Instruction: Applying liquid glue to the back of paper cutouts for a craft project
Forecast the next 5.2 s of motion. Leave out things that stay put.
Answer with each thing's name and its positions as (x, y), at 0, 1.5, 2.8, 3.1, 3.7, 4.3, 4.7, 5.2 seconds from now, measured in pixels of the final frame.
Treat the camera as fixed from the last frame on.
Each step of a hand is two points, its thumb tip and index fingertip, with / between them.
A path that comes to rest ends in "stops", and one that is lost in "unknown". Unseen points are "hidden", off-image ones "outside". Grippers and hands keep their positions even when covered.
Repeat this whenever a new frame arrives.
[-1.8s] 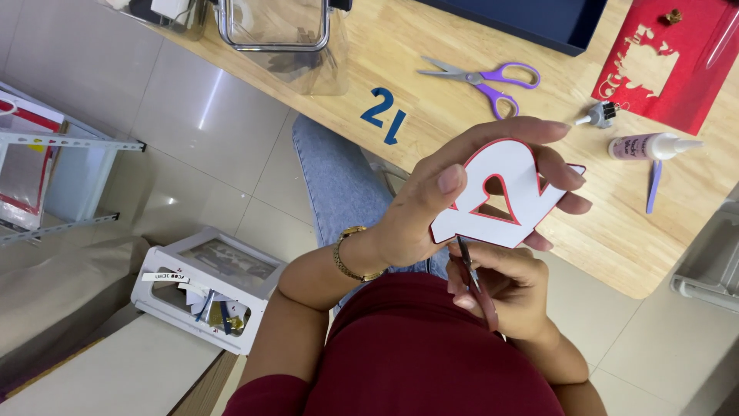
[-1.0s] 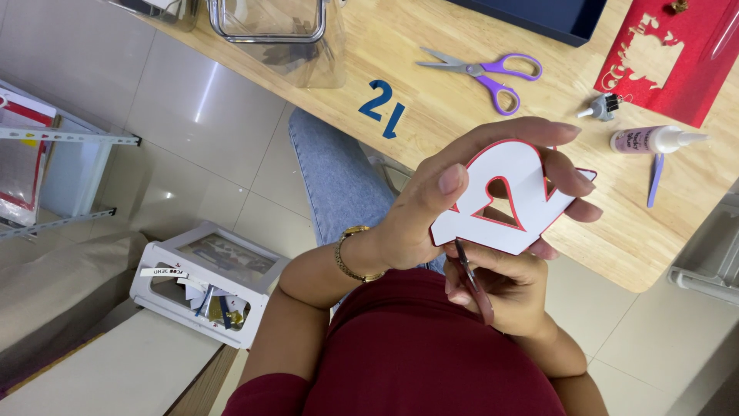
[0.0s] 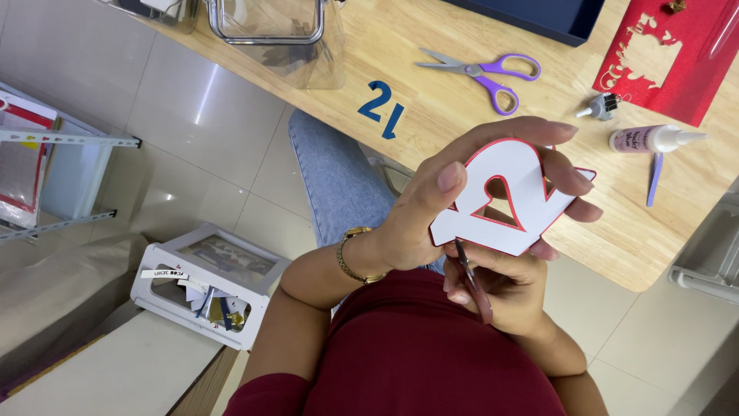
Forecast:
white and red number 12 cutout: (506, 199) (508, 198) (503, 195) (494, 193) (471, 158) (480, 163) (481, 188) (489, 166)
small brown-handled scissors: (470, 280) (470, 278) (469, 275) (468, 276) (472, 257) (550, 226) (523, 213) (543, 207)
left hand: (464, 170)/(567, 134) (468, 166)/(568, 137) (450, 149)/(538, 130) (441, 141)/(518, 124) (413, 109)/(484, 100) (432, 171)/(488, 112) (435, 221)/(483, 163) (489, 211)/(452, 99)
right hand: (451, 295)/(450, 251) (451, 293)/(451, 254) (446, 292)/(454, 250) (442, 293)/(451, 253) (453, 266)/(473, 230) (505, 245)/(545, 214) (472, 226)/(513, 197) (480, 205)/(532, 194)

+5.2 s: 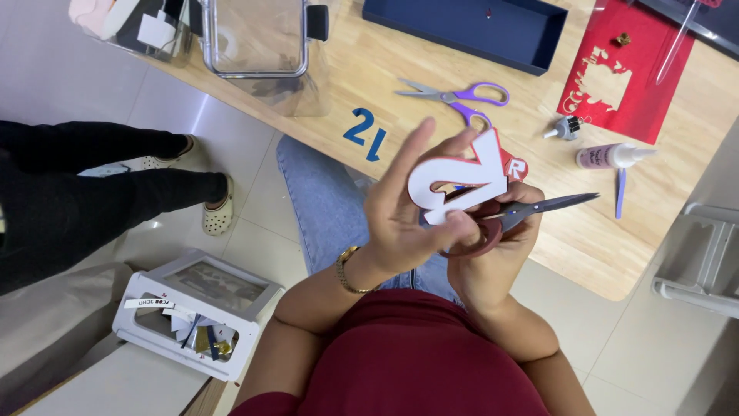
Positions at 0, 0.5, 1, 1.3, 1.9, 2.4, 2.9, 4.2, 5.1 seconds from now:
white and red number 12 cutout: (460, 179) (472, 153) (429, 131) (456, 174) (466, 193) (460, 207) (418, 203) (445, 204) (456, 206)
small brown-handled scissors: (510, 215) (529, 201) (572, 227) (568, 219) (577, 225) stops
left hand: (461, 219)/(423, 121) (458, 155)/(459, 124) (436, 138)/(422, 104) (457, 165)/(466, 144) (465, 172)/(474, 175) (456, 188)/(468, 184) (475, 206)/(474, 211) (477, 230)/(473, 228) (488, 233)/(486, 219)
right hand: (455, 215)/(501, 204) (484, 182)/(530, 184) (566, 237)/(584, 225) (558, 210)/(562, 204) (493, 181)/(489, 187) (494, 208)/(493, 207) (469, 224)/(466, 221) (490, 224)/(489, 231) (495, 230)/(491, 229)

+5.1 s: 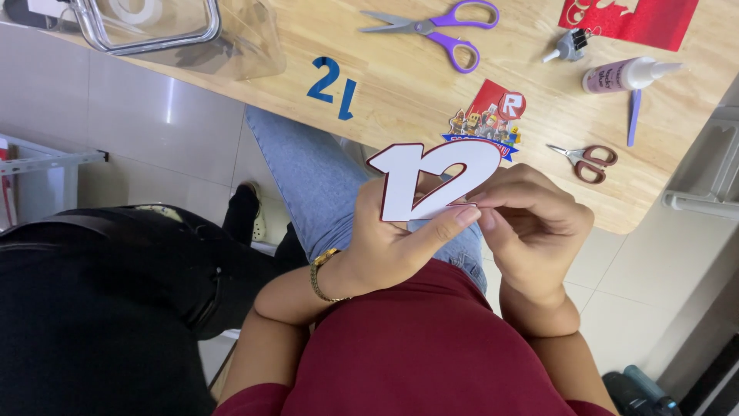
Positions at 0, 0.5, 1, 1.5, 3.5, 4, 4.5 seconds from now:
white and red number 12 cutout: (432, 180) (420, 168) (426, 163) (435, 141) (403, 98) (405, 100) (398, 108)
left hand: (471, 213)/(467, 195) (458, 198)/(458, 193) (465, 200)/(454, 206) (444, 170)/(432, 155) (422, 143)/(413, 103) (419, 142)/(412, 104) (393, 132)/(376, 100)
right hand: (481, 204)/(476, 201) (469, 199)/(466, 200) (480, 215)/(484, 212) (464, 170)/(465, 171) unknown

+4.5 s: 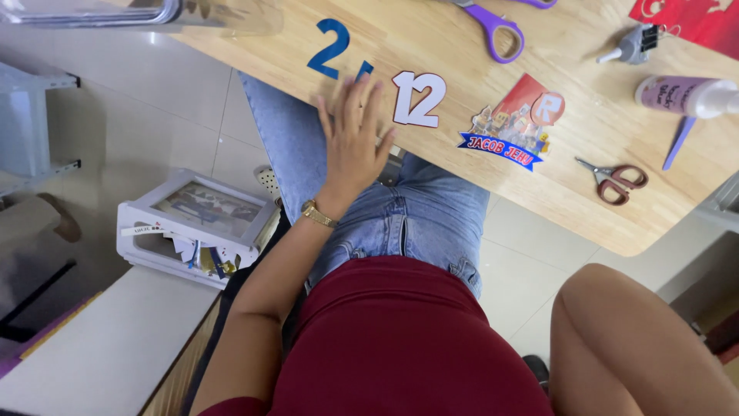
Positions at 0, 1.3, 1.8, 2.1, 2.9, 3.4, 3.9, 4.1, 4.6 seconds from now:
blue number 1 cutout with white back: (364, 73) (396, 184) (388, 190) (396, 186) (361, 147) (393, 117) (387, 123) (381, 132) (382, 122)
glue bottle with purple label: (686, 96) (686, 96) (686, 96) (686, 96) (681, 93) (471, 174) (433, 186) (432, 195) (440, 171)
left hand: (398, 126)/(383, 85) (336, 178)/(337, 153) (407, 190)/(375, 160) (414, 187)/(388, 156) (370, 171)/(362, 112) (396, 119)/(409, 87) (389, 131)/(395, 102) (384, 138)/(398, 106) (389, 128)/(397, 99)
right hand: (602, 273)/(611, 243) (419, 188)/(418, 185) (406, 188)/(413, 186) (409, 190)/(414, 192) outside/(732, 90) (545, 199)/(542, 211) (454, 253)/(434, 223) (425, 260)/(428, 236) (653, 117)/(664, 123)

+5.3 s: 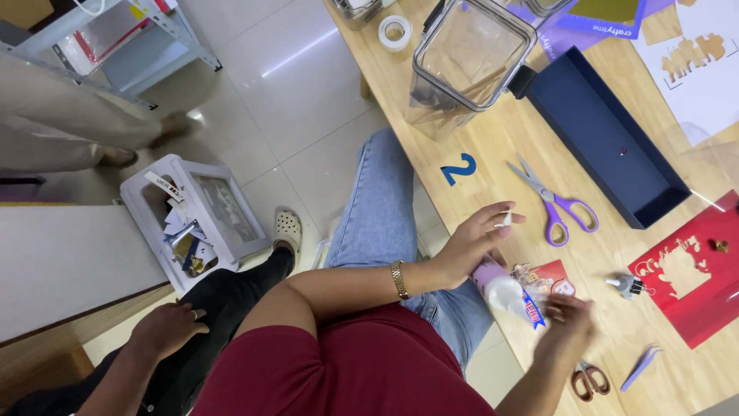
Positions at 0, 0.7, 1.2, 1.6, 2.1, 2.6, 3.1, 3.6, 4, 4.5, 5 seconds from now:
blue number 1 cutout with white back: (506, 220) (518, 223) (538, 273) (555, 306) (555, 305) (554, 303) stops
glue bottle with purple label: (499, 287) (571, 343) outside outside outside outside outside outside outside outside outside
left hand: (512, 231)/(515, 206) (506, 246)/(538, 208) (509, 292)/(565, 256) (516, 333)/(583, 285) (516, 336)/(582, 285) (517, 333)/(580, 284) stops
right hand: (587, 302)/(550, 302) (597, 360)/(586, 319) outside outside outside outside outside outside outside outside outside

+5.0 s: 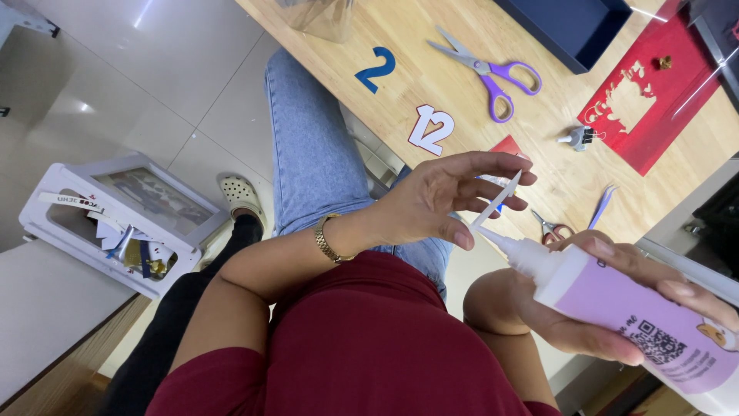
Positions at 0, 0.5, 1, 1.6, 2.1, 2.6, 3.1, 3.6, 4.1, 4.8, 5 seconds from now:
blue number 1 cutout with white back: (497, 200) (495, 195) (494, 199) (490, 203) (488, 203) (488, 204) (488, 200) (492, 199) (484, 201) (450, 194) (459, 207)
glue bottle with purple label: (635, 317) (628, 307) (632, 301) (645, 275) (640, 277) (652, 260) (647, 262) (624, 294) (636, 258) (692, 257) (600, 204)
left hand: (465, 248)/(522, 166) (466, 241)/(519, 163) (465, 244)/(521, 166) (462, 251)/(518, 170) (465, 250)/(517, 169) (463, 246)/(518, 171) (462, 242)/(516, 166) (467, 239)/(520, 166) (460, 240)/(514, 167) (423, 223)/(489, 165) (432, 242)/(496, 179)
right hand: (640, 354)/(709, 330) (623, 334)/(687, 303) (631, 326)/(704, 308) (644, 302)/(712, 277) (639, 303)/(711, 276) (655, 277)/(711, 248) (649, 273)/(726, 261) (621, 312)/(699, 290) (636, 274)/(712, 254) (702, 245)/(719, 236) (569, 210)/(613, 201)

